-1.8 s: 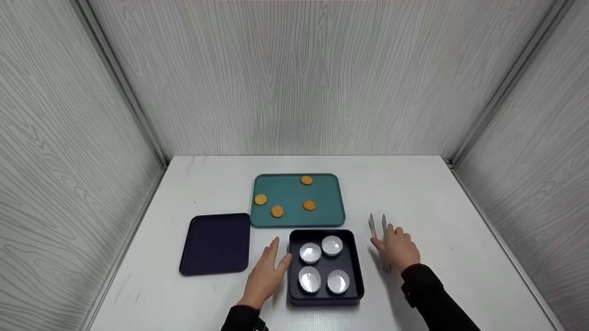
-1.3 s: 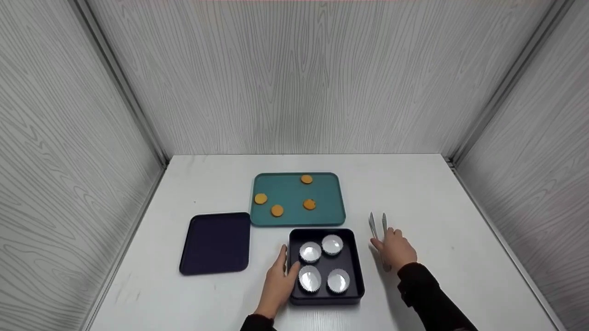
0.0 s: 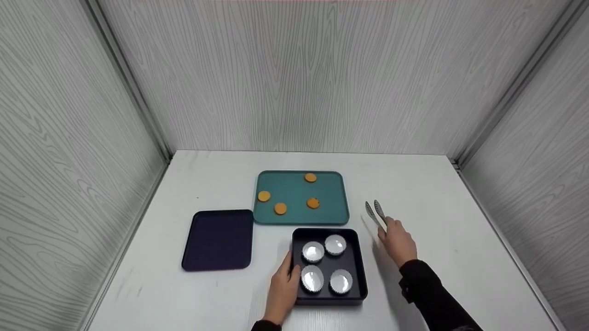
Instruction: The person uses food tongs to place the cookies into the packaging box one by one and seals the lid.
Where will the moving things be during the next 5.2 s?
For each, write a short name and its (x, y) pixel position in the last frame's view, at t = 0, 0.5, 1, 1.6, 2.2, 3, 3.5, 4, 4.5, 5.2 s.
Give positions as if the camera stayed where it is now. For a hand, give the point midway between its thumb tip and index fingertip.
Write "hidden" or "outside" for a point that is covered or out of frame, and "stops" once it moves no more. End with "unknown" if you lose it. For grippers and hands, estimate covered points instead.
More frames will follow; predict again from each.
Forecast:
metal food tongs: (379, 218) (353, 215) (353, 219) (364, 221) (387, 229) (372, 216) (359, 214) stops
teal tray: (301, 197) (301, 197) (301, 197) (310, 201) (330, 207) stops
round orange cookie: (313, 203) (313, 203) (313, 203) (321, 207) (342, 213) stops
round orange cookie: (281, 209) (281, 209) (281, 209) (289, 212) (310, 220) stops
round yellow cookie: (264, 196) (264, 196) (264, 196) (272, 200) (291, 207) stops
right hand: (379, 220) (352, 216) (353, 222) (363, 224) (386, 232) (373, 221) (359, 221) (357, 220) stops

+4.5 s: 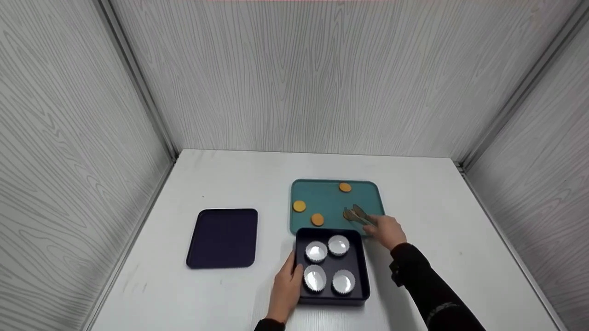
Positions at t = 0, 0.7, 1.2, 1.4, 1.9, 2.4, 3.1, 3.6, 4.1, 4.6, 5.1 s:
metal food tongs: (364, 217) (362, 216) (365, 218) (365, 219) (366, 223) (366, 220) (358, 232) (357, 245) (357, 246) (355, 243) (352, 236)
round orange cookie: (349, 214) (349, 214) (350, 214) (350, 214) (350, 216) (349, 211) (337, 223) (338, 242) (339, 244) (336, 249) (336, 249)
right hand: (361, 218) (363, 217) (363, 219) (363, 220) (364, 222) (364, 219) (359, 232) (359, 245) (358, 247) (357, 244) (356, 237)

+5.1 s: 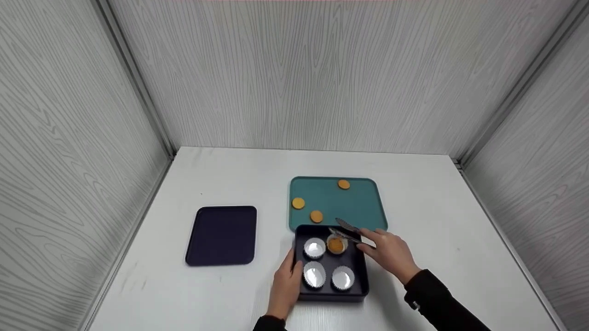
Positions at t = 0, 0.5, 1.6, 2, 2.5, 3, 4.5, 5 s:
metal food tongs: (352, 233) (346, 223) (340, 207) (337, 209) (330, 214) (328, 214) (338, 211) (336, 218)
right hand: (355, 234) (350, 225) (340, 208) (338, 213) (331, 217) (329, 213) (339, 212) (340, 220)

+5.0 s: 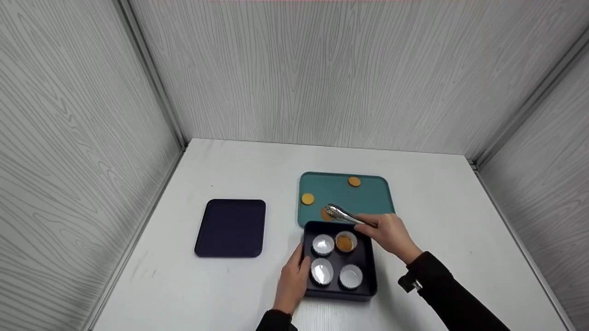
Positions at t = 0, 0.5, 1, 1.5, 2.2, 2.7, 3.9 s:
metal food tongs: (346, 215) (342, 231) (340, 239) (339, 241) (338, 242) (338, 239) (336, 209)
round orange cookie: (328, 213) (323, 229) (322, 238) (322, 243) (320, 248) stops
right hand: (349, 218) (345, 232) (342, 237) (339, 242) (339, 242) (338, 238) (338, 210)

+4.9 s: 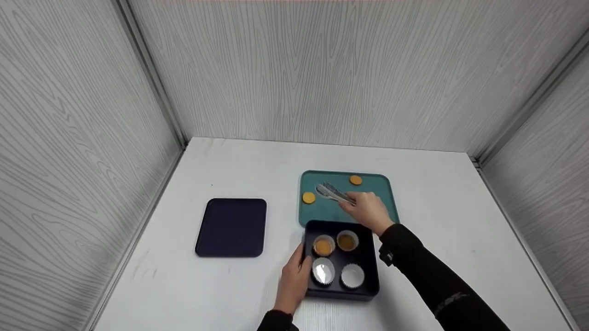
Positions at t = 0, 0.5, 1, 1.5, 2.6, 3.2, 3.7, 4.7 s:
metal food tongs: (336, 195) (329, 195) (326, 197) (323, 199) (317, 198) (321, 199) (330, 200) (344, 200)
round yellow cookie: (308, 198) (308, 198) (308, 198) (308, 198) (306, 198) (309, 199) (316, 196) (328, 194)
right hand: (337, 201) (330, 200) (329, 203) (325, 204) (320, 197) (323, 199) (331, 201) (347, 202)

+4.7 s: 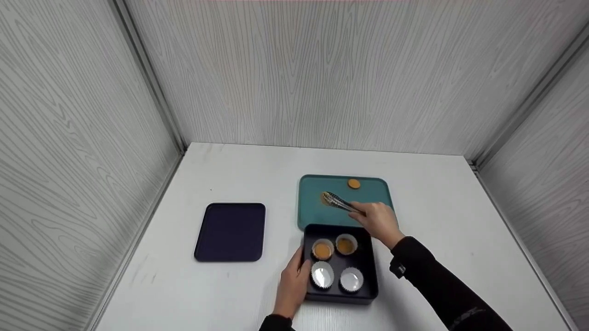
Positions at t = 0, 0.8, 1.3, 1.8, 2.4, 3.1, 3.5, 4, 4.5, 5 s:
metal food tongs: (342, 203) (353, 206) (360, 210) (364, 214) (369, 223) (374, 246) (373, 259) (374, 269) (373, 280) (371, 281)
round yellow cookie: (327, 198) (336, 199) (340, 202) (344, 205) (349, 214) (351, 236) (352, 253) (351, 264) (351, 277) (350, 280)
right hand: (345, 205) (356, 209) (363, 212) (368, 217) (375, 227) (379, 248) (377, 263) (378, 272) (376, 281) (375, 285)

